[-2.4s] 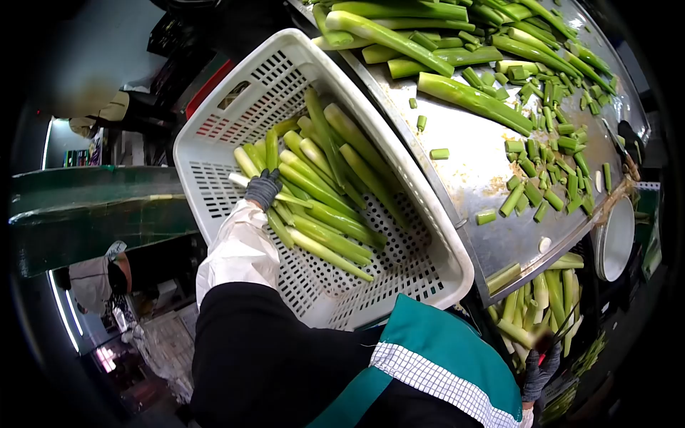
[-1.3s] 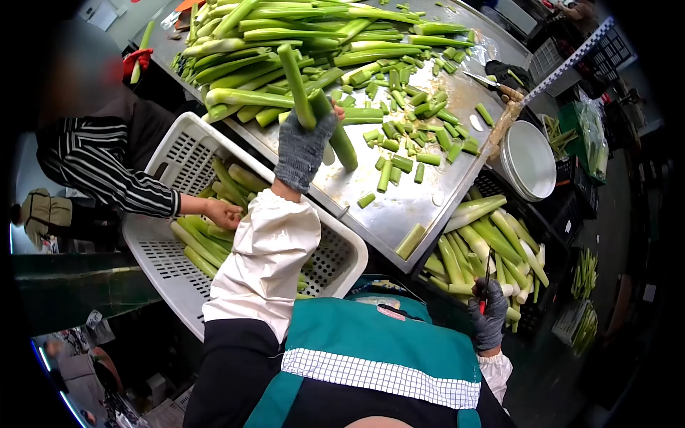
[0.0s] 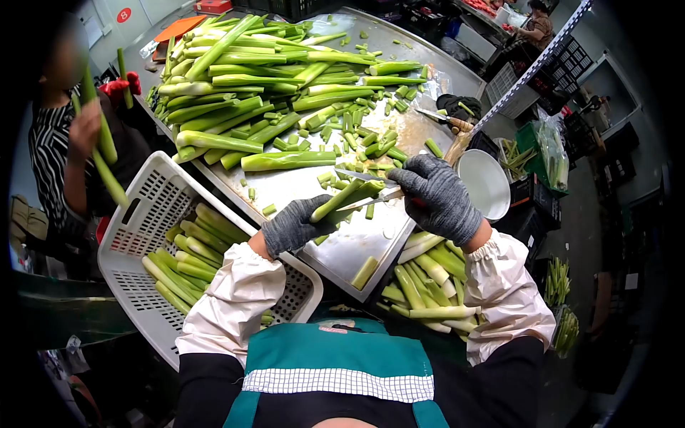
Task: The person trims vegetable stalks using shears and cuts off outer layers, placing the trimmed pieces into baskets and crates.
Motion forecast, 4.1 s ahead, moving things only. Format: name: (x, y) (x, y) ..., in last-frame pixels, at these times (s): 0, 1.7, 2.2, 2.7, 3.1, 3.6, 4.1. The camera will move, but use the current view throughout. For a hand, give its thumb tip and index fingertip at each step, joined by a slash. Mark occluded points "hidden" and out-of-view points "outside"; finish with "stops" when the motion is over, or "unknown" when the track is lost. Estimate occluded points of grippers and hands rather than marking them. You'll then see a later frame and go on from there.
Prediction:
red-handled shears: (383, 182) hidden (430, 283) (424, 311) (420, 323) (418, 309) (428, 305)
thin pale green stalk: (332, 203) hidden (195, 280) (238, 300) (239, 298) (172, 221) (288, 163)
thick green stalk: hidden hidden hidden hidden (246, 310) (167, 204) (292, 154)

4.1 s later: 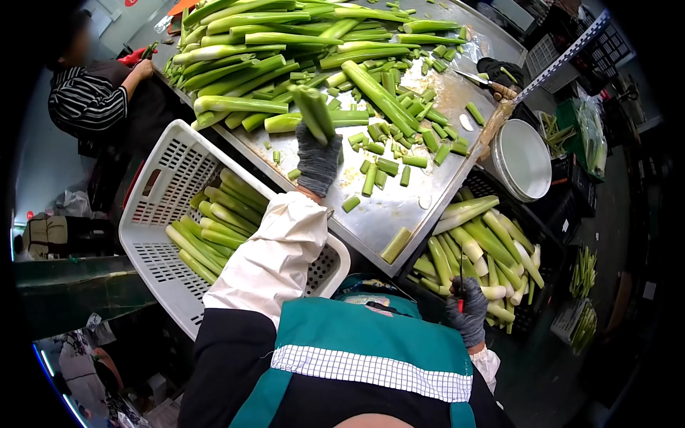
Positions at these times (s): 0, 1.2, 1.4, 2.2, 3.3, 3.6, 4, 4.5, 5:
red-handled shears: (461, 289) (414, 135) (415, 143) (420, 148) (488, 227) (491, 233) (482, 253) (462, 302) (454, 296)
thin pale green stalk: (314, 123) (350, 152) (355, 156) (360, 161) (229, 7) (210, 118) (220, 249) (235, 247) (231, 249)
thick green stalk: (319, 113) (366, 149) (372, 153) (378, 156) outside hidden hidden hidden hidden
left hand: (340, 137)/(312, 119) (359, 172)/(350, 145) (359, 176)/(352, 152) (360, 178)/(357, 156) (247, 6)/outside (216, 25)/(222, 5) (218, 248)/(228, 241) (236, 246)/(240, 240) (225, 252)/(223, 238)
right hand: (452, 298)/(454, 281) (442, 156)/(430, 125) (441, 159)/(431, 130) (441, 167)/(435, 148) (479, 236)/(481, 227) (477, 244)/(478, 232) (467, 262)/(472, 245) (450, 309)/(459, 292) (446, 303)/(447, 290)

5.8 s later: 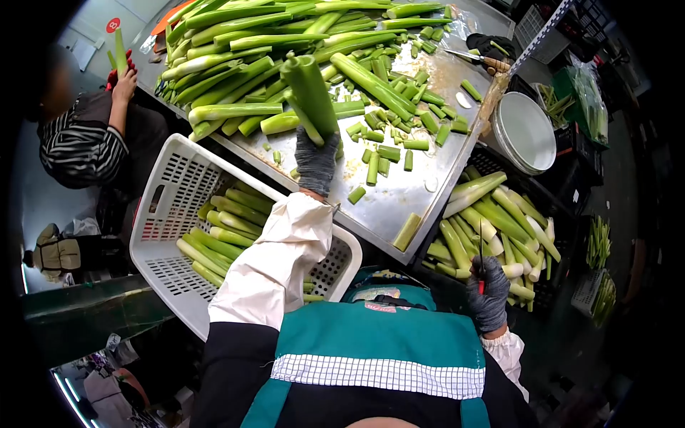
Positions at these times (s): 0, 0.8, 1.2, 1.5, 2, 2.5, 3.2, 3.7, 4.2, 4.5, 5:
red-handled shears: (481, 270) (430, 142) (430, 134) (423, 125) (415, 113) (412, 108) (448, 200) (454, 214) (460, 230) (463, 247) (464, 272)
thin pale green stalk: (306, 122) (362, 151) (367, 149) (364, 144) (367, 135) (364, 133) (200, 8) (206, 9) (240, 198) (266, 285) (271, 286)
thick green stalk: (315, 102) (389, 142) (393, 139) (388, 137) (386, 129) (381, 129) outside hidden hidden hidden hidden
left hand: (340, 135)/(318, 121) (368, 184)/(366, 155) (371, 184)/(373, 156) (364, 173)/(364, 144) (365, 170)/(366, 140) (363, 165)/(357, 134) outside (218, 2)/outside (243, 215)/(239, 206) (266, 287)/(272, 281) (272, 283)/(274, 274)
right hand: (474, 277)/(477, 262) (455, 148)/(439, 120) (457, 142)/(437, 118) (448, 137)/(434, 117) (431, 125)/(423, 104) (428, 125)/(422, 108) (446, 210)/(435, 209) (459, 234)/(436, 217) (450, 256)/(438, 233) (444, 277)/(437, 249) (434, 301)/(432, 264)

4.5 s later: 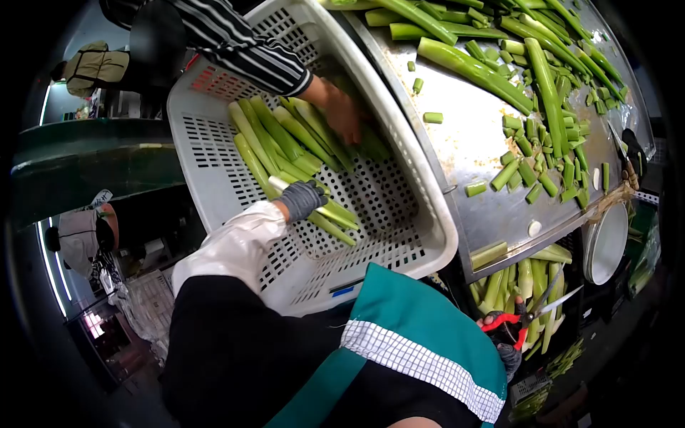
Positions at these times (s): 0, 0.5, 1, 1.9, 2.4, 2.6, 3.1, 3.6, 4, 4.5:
red-handled shears: (530, 317) (519, 341) (519, 342) (538, 345) (542, 342) (544, 337) (606, 240) (599, 234) (593, 224) (582, 246)
thin pale green stalk: (310, 203) (312, 204) (314, 204) (512, 62) (518, 96) (520, 100) (541, 160) (542, 177) (541, 169) (537, 48)
thick green stalk: (323, 205) (319, 201) (321, 207) (525, 93) (541, 91) (544, 92) (563, 166) (566, 183) (563, 179) (556, 59)
left hand: (310, 206)/(319, 202) (316, 202)/(323, 193) (317, 202)/(321, 199) (529, 114)/(520, 72) (532, 126)/(525, 98) (534, 128)/(523, 98) (538, 193)/(549, 155) (528, 213)/(549, 178) (526, 206)/(549, 170) (526, 76)/(539, 45)
right hand: (503, 333)/(505, 295) (484, 350)/(496, 308) (490, 366)/(506, 322) (511, 369)/(527, 322) (517, 365)/(531, 318) (517, 359)/(536, 315) (585, 273)/(622, 228) (582, 273)/(614, 223) (586, 260)/(604, 220) (568, 264)/(585, 236)

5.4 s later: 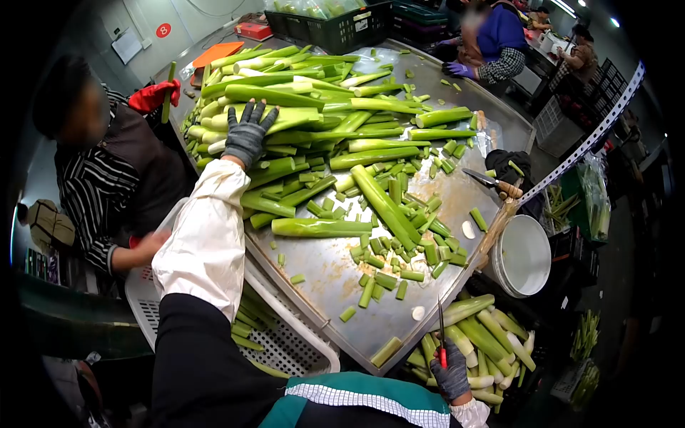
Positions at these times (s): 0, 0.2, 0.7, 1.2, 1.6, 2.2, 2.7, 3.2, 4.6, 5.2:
red-handled shears: (442, 342) (442, 349) (438, 364) (427, 383) (419, 390) (415, 384) (428, 392) (464, 404) (485, 399) (378, 279)
thin pale green stalk: (253, 135) (242, 129) (255, 327) (248, 365) (249, 363) (209, 312) (281, 281) (531, 237) (532, 227) (310, 270)
thick green stalk with pale base: hidden hidden (256, 368) (256, 368) (258, 370) (206, 323) (301, 294) (542, 238) (541, 257) (338, 270)
left hand: (260, 139)/(276, 108) (257, 136)/(267, 104) (254, 340)/(257, 333) (251, 365)/(254, 361) (254, 362)/(256, 360) (203, 289)/(206, 277) (291, 253)/(290, 253) (539, 262)/(537, 242) (534, 265)/(532, 250) (342, 276)/(341, 260)
right hand: (435, 361)/(439, 336) (434, 367)/(439, 343) (426, 381)/(430, 357) (419, 400)/(420, 376) (414, 404)/(411, 383) (408, 399)/(408, 378) (420, 405)/(426, 383) (446, 416)/(464, 400) (470, 404)/(480, 393) (363, 301)/(368, 279)

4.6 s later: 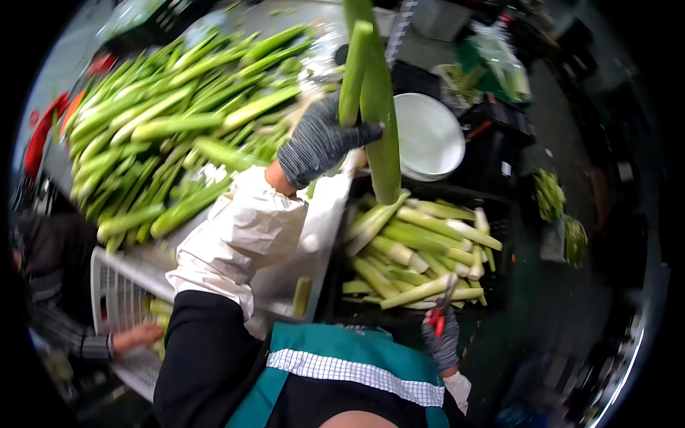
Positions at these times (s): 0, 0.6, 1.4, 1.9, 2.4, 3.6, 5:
red-handled shears: (443, 307) (229, 231) (219, 227) (194, 247) (205, 227) (346, 275) (361, 323)
thin pale green stalk: (351, 86) (164, 254) (167, 240) (166, 232) (182, 234) (87, 159) (215, 353)
thick green stalk with pale base: (377, 112) (150, 243) (144, 233) (140, 228) (167, 232) hidden hidden
left hand: (378, 128)/(374, 113) (190, 245)/(183, 231) (187, 240)/(179, 232) (174, 236)/(155, 228) (187, 240)/(168, 228) (93, 144)/(95, 140) (216, 348)/(215, 345)
right hand: (428, 319)/(435, 302) (228, 259)/(223, 235) (225, 249)/(218, 221) (219, 277)/(200, 232) (223, 261)/(220, 223) (333, 299)/(343, 268) (359, 344)/(352, 326)

